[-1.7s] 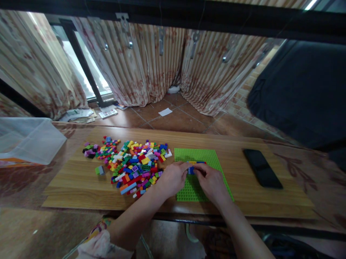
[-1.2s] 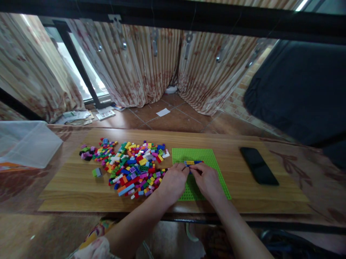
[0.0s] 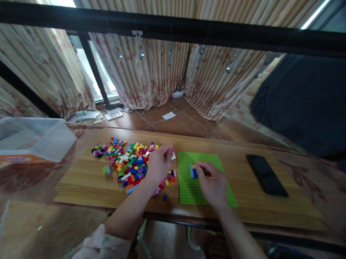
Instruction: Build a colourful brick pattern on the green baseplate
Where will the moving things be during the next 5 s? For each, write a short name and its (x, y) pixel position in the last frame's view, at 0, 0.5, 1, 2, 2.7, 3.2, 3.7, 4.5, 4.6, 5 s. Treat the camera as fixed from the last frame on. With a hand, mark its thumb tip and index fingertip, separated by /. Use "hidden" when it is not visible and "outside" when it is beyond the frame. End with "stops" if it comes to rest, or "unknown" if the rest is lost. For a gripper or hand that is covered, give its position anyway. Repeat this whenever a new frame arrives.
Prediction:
small lime green brick: hidden hidden hidden hidden (168, 155) (168, 157) (188, 161) (187, 162) (189, 161) (189, 167)
left hand: (171, 152)/(176, 149) (154, 144)/(158, 141) (152, 144)/(157, 141) (145, 139)/(147, 136) (139, 139)/(142, 136) (145, 141)/(147, 137) (181, 160)/(185, 159) (183, 166)/(187, 157) (179, 165)/(185, 160) (171, 167)/(171, 170)
right hand: (199, 166)/(195, 165) (170, 186)/(166, 182) (174, 180)/(170, 179) (177, 181)/(172, 179) (167, 158)/(166, 153) (168, 157)/(165, 154) (192, 163)/(190, 160) (191, 160)/(187, 160) (193, 159)/(190, 160) (189, 162)/(190, 160)

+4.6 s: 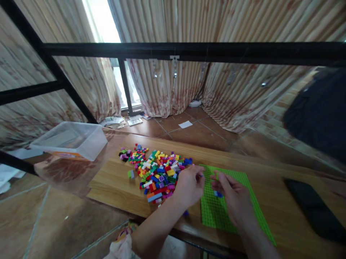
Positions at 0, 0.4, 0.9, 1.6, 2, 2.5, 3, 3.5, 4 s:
yellow brick: hidden hidden hidden hidden hidden hidden hidden (173, 151) (224, 193)
small lime green brick: (213, 176) (213, 183) (210, 179) (212, 178) (194, 182) (190, 182) hidden hidden hidden
left hand: (202, 179)/(208, 174) (193, 180)/(192, 182) (191, 179)/(191, 181) (189, 170)/(193, 172) (152, 155)/(159, 144) (155, 159)/(162, 150) (154, 155)/(159, 150) (173, 155)/(175, 147) (225, 195)/(222, 181)
right hand: (218, 175)/(213, 174) (214, 177)/(213, 175) (207, 181)/(209, 176) (211, 181)/(211, 176) (195, 185)/(191, 178) (194, 183)/(190, 177) (196, 183)/(191, 178) (221, 176)/(216, 172) (223, 198)/(218, 189)

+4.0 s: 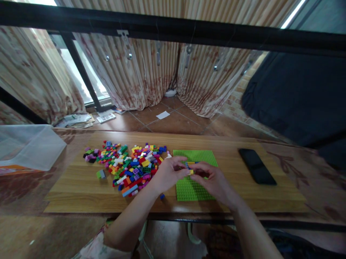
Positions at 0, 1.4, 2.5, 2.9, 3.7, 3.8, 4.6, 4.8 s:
left hand: (192, 173)/(190, 162) (185, 174)/(190, 167) (186, 174)/(186, 165) (186, 175)/(183, 166) (178, 188)/(185, 172) (176, 186)/(184, 170) (178, 166)/(181, 157) (180, 164)/(184, 154)
right hand: (191, 176)/(187, 170) (195, 174)/(193, 175) (193, 173)/(192, 175) (192, 173)/(192, 173) (215, 168)/(207, 162) (214, 168)/(206, 162) (204, 166)/(198, 159) (199, 173)/(197, 161)

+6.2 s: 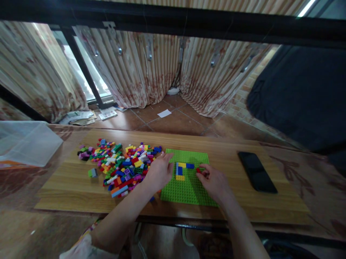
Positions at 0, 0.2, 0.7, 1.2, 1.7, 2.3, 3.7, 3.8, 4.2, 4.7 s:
long red brick: (201, 170) (199, 171) (197, 171) (193, 171) (188, 171) (187, 174) (188, 171) (188, 171) (189, 172) (190, 173)
left hand: (171, 163)/(174, 154) (171, 166)/(175, 159) (174, 169)/(178, 161) (176, 171)/(178, 161) (176, 170)/(179, 161) (176, 170)/(179, 161) (174, 168)/(179, 161) stops
right hand: (198, 173)/(198, 168) (197, 173)/(197, 168) (196, 173)/(195, 166) (192, 174)/(193, 166) (186, 174)/(188, 165) (189, 172)/(187, 166) (188, 176)/(184, 170) (189, 175)/(184, 169) (190, 174)/(189, 168) (195, 178)/(190, 170)

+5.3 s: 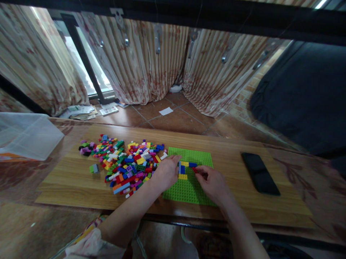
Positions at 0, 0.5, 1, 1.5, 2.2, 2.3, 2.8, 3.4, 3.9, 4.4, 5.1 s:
long red brick: (196, 172) (205, 167) hidden hidden hidden hidden (203, 166) (202, 166) (202, 163) stops
left hand: (176, 167)/(182, 159) (176, 176)/(185, 156) (178, 176)/(185, 154) (179, 176)/(184, 157) (176, 177)/(184, 156) (176, 177)/(184, 156) (176, 175)/(184, 156) (179, 172)/(184, 158) (176, 178)/(185, 157) stops
right hand: (198, 174)/(194, 171) (207, 170)/(205, 167) (192, 164)/(187, 161) (190, 162)/(186, 162) (198, 164)/(195, 164) (191, 170)/(189, 169) (185, 179)/(186, 178) (202, 169)/(203, 168) (201, 166)/(200, 164) stops

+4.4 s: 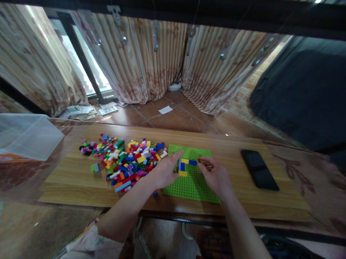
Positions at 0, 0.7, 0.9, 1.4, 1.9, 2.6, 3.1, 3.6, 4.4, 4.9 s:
long red brick: (201, 160) (200, 160) (198, 161) (198, 161) (204, 162) (195, 167) (185, 178) stops
right hand: (199, 164)/(199, 160) (200, 163)/(198, 160) (198, 163)/(197, 160) (197, 164)/(195, 161) (202, 164)/(202, 162) (193, 170)/(193, 166) (190, 180)/(184, 180) (188, 178)/(185, 180) stops

